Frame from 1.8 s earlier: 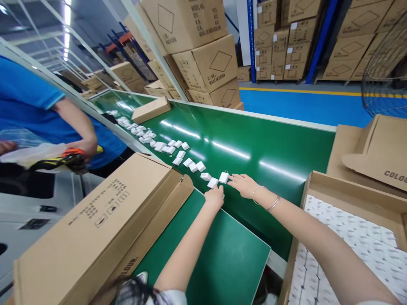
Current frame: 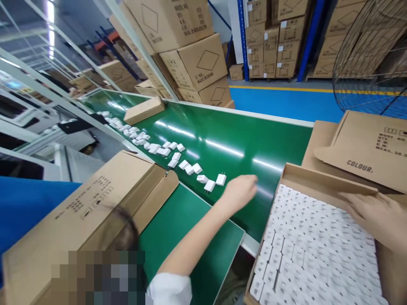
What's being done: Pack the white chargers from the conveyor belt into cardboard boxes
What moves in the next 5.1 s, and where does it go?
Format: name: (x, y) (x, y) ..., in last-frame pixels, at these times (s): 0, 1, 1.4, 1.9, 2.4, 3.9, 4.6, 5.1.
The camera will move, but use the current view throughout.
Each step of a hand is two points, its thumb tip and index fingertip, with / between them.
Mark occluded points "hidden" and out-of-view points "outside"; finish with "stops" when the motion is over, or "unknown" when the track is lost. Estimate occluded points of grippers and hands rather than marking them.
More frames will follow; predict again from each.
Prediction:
pair of white chargers: (215, 182) (212, 188) (216, 185) (252, 198) (304, 221) hidden hidden hidden
pair of white chargers: (200, 174) (199, 167) (202, 170) (215, 184) (252, 206) hidden hidden hidden
pair of white chargers: (186, 167) (186, 167) (186, 167) (186, 167) (186, 167) (186, 167) (190, 186) (189, 179)
pair of white chargers: (174, 159) (174, 159) (174, 159) (174, 159) (174, 159) (174, 159) (174, 159) (192, 170)
left hand: (256, 187)/(259, 185) (199, 167)/(200, 164) (198, 173)/(205, 164) (222, 193)/(226, 178) (260, 221)/(264, 200) unknown

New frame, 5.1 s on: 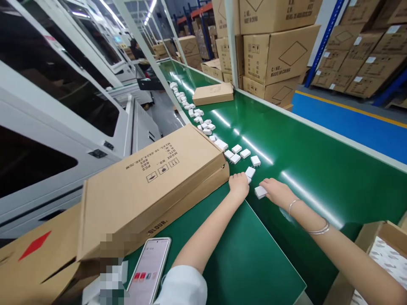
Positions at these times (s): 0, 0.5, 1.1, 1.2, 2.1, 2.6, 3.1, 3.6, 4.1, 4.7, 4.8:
pair of white chargers: (260, 192) (284, 206) outside outside outside hidden hidden hidden hidden hidden hidden
pair of white chargers: (249, 174) (254, 178) (316, 225) (358, 265) outside hidden hidden hidden hidden hidden hidden
white charger: (256, 160) (256, 160) (256, 160) (256, 160) (256, 160) (256, 160) (266, 181) (301, 217) outside hidden hidden
white charger: (245, 153) (245, 153) (245, 153) (245, 153) (245, 153) (245, 153) (267, 173) (310, 212) outside hidden hidden
left hand: (247, 183)/(244, 178) (256, 175)/(253, 170) (326, 216)/(315, 213) (361, 239)/(352, 243) outside outside (267, 178)/(262, 173) (298, 210)/(305, 199) outside outside outside
right hand: (268, 191)/(263, 189) (282, 213)/(277, 203) outside outside outside unknown

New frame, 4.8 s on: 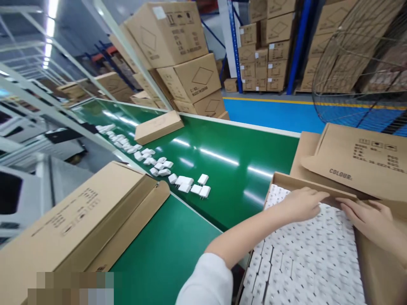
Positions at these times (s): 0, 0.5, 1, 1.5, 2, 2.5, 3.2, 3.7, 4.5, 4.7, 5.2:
white charger: (203, 179) (203, 179) (214, 176) (213, 183) (213, 193) (227, 198) (279, 197) (296, 184) hidden hidden hidden
pair of white chargers: (201, 191) (205, 191) (205, 193) (197, 192) (189, 190) (195, 197) (241, 193) (284, 180) hidden hidden hidden
white charger: (184, 187) (184, 187) (184, 187) (189, 191) (213, 199) (230, 208) (279, 203) (297, 185) hidden hidden hidden
white charger: hidden hidden hidden hidden hidden hidden (203, 201) (203, 201) (207, 205) (210, 205) (192, 172)
pair of white chargers: hidden hidden hidden hidden hidden hidden (194, 190) (194, 190) (202, 195) (203, 192) (207, 191)
left hand: (315, 203)/(326, 195) (201, 194)/(210, 188) (213, 199)/(216, 193) (192, 191)/(187, 188) (191, 195)/(197, 188) (203, 190)/(209, 187) (250, 194)/(258, 194) (283, 186)/(284, 180) (199, 198)/(200, 197) (207, 195)/(204, 195) (209, 200)/(208, 191)
right hand: (343, 206)/(337, 200) (221, 181)/(214, 180) (218, 179)/(216, 175) (197, 194)/(200, 190) (212, 196)/(215, 186) (240, 193)/(230, 196) (285, 197)/(282, 191) (294, 189)/(295, 183) (218, 206)/(220, 202) (216, 212)/(214, 205) (193, 175)/(196, 170)

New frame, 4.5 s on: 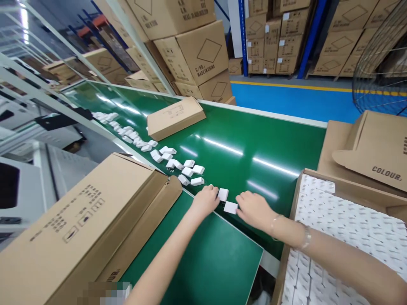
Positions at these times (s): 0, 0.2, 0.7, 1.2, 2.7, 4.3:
white charger: (231, 208) (232, 206) (209, 168) hidden hidden hidden
left hand: (217, 196)/(217, 194) (226, 193)/(221, 192) (227, 197)/(224, 188) (232, 201)/(237, 191) (304, 183)/(314, 176) (355, 237)/(360, 206)
right hand: (241, 207)/(242, 202) (236, 212)/(234, 204) (209, 170)/(212, 164) (198, 176)/(201, 173) (375, 197)/(375, 186) outside/(398, 200)

